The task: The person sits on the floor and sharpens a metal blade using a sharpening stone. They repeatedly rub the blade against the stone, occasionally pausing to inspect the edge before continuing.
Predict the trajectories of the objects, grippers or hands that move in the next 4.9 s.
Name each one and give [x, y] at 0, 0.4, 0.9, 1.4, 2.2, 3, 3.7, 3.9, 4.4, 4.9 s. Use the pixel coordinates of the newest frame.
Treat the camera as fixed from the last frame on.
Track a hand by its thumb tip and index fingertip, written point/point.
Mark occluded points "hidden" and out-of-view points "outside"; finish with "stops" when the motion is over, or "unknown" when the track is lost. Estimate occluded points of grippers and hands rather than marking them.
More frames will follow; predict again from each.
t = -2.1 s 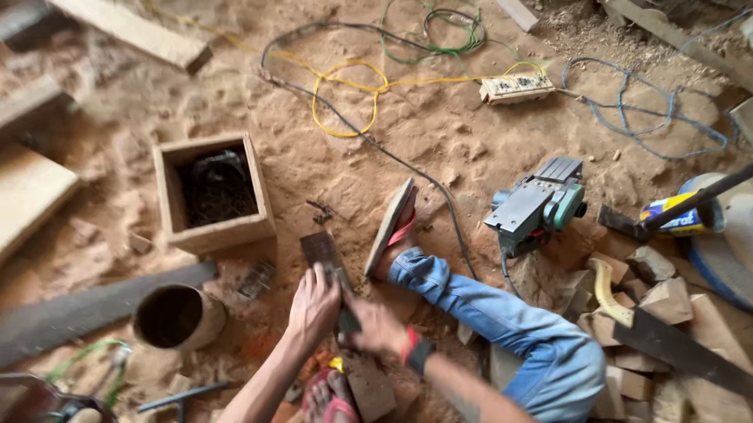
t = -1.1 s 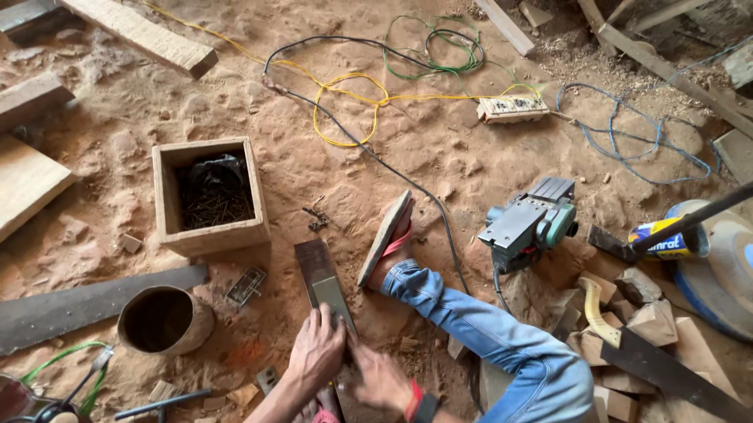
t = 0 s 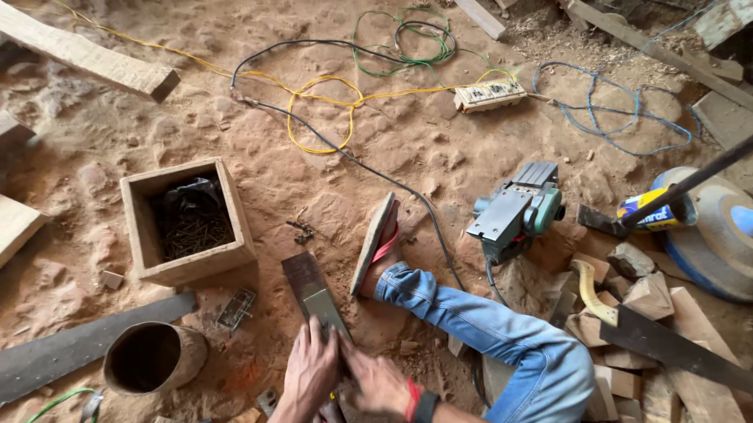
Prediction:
flat metal blade: [341, 352] [338, 341] [329, 321] [333, 314] [348, 371] [324, 309] [334, 335] [338, 344] [344, 360] [341, 361]
left hand: [327, 353]/[329, 321] [327, 350]/[328, 316] [320, 332]/[319, 303] [319, 313]/[317, 290] [338, 370]/[335, 335] [310, 311]/[307, 288] [322, 337]/[322, 307] [323, 343]/[324, 312] [328, 356]/[331, 323] [327, 359]/[329, 325]
right hand: [350, 396]/[347, 328] [354, 384]/[350, 329] [343, 362]/[337, 301] [341, 353]/[340, 305] [367, 408]/[358, 342] [327, 350]/[326, 286] [354, 366]/[343, 315] [346, 389]/[346, 325] [357, 403]/[357, 337] [356, 404]/[346, 336]

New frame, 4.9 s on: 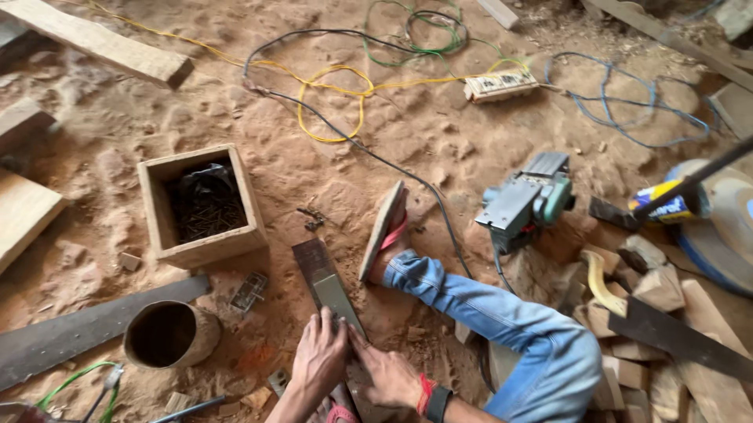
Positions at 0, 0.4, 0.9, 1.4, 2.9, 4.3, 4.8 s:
flat metal blade: [349, 347] [339, 314] [335, 300] [330, 293] [350, 335] [348, 325] [344, 304]
left hand: [336, 344]/[338, 311] [329, 321]/[327, 292] [324, 309]/[323, 280] [316, 306]/[317, 278] [338, 327]/[336, 297] [343, 315]/[329, 294] [335, 307]/[325, 286]
right hand: [364, 388]/[354, 322] [344, 359]/[348, 295] [343, 345]/[342, 285] [339, 336]/[337, 278] [345, 368]/[345, 316] [350, 353]/[343, 313] [352, 338]/[344, 303]

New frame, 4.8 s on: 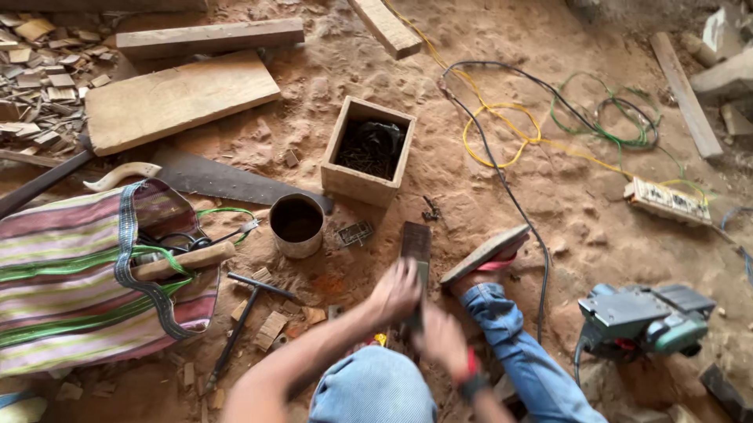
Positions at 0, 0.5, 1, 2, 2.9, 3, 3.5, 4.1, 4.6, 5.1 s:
flat metal blade: [420, 294] [423, 284] [421, 281] [413, 296] [401, 350] [400, 347] [402, 348] [402, 341] stops
left hand: [415, 291]/[416, 269] [419, 283]/[420, 260] [416, 277]/[421, 254] [399, 292]/[411, 274] [391, 339]/[404, 317] [395, 336]/[409, 312] [399, 334]/[411, 310] [393, 332]/[412, 305] [397, 323]/[410, 303] [391, 320]/[408, 299]
right hand: [408, 327]/[418, 295] [411, 312]/[421, 277] [408, 310]/[423, 270] [398, 327]/[426, 288] [382, 371]/[416, 326] [376, 370]/[411, 329] [386, 372]/[419, 320] [380, 375]/[416, 325] [391, 356]/[423, 312] [394, 362]/[422, 313]

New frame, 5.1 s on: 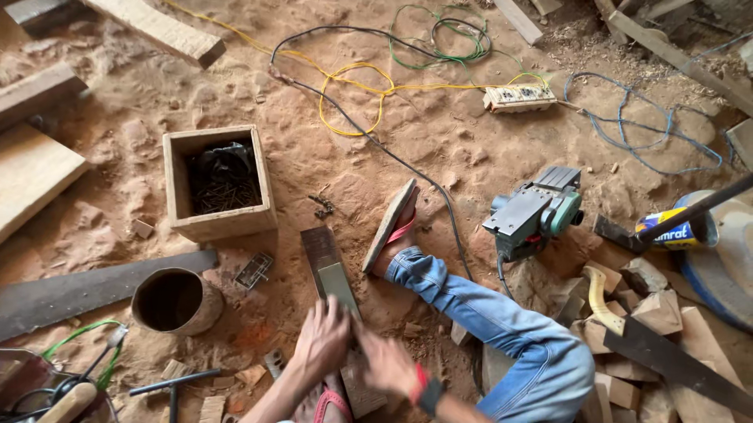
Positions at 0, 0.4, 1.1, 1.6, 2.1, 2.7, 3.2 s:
flat metal blade: [352, 338] [338, 288] [355, 339] [346, 320] [336, 298] [340, 299] [342, 296]
left hand: [333, 331]/[340, 302] [325, 305]/[328, 271] [343, 331]/[343, 305] [336, 318]/[337, 290] [333, 305]/[330, 275] [332, 309]/[338, 279] [333, 303]/[335, 269]
right hand: [353, 367]/[358, 308] [346, 325]/[347, 275] [363, 375]/[358, 309] [353, 354]/[353, 298] [347, 334]/[347, 276] [349, 342]/[353, 291] [345, 328]/[348, 278]

